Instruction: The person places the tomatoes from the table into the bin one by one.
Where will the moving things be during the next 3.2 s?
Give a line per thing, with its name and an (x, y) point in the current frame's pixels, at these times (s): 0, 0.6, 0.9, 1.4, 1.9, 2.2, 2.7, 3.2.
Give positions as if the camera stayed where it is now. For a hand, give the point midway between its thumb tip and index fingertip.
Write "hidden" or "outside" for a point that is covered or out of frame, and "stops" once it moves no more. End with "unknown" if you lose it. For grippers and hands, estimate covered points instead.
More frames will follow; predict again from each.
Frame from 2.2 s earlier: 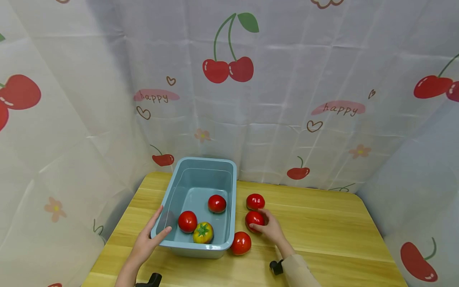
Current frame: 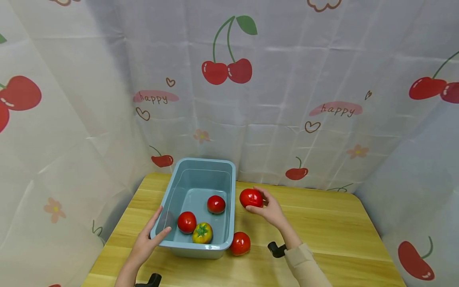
red tomato with yellow patch: (251, 199) (242, 195) (236, 195) (228, 196) (217, 213) (206, 214) stops
right hand: (252, 197) (243, 193) (237, 192) (228, 194) (226, 196) (228, 196) (229, 195) (233, 194)

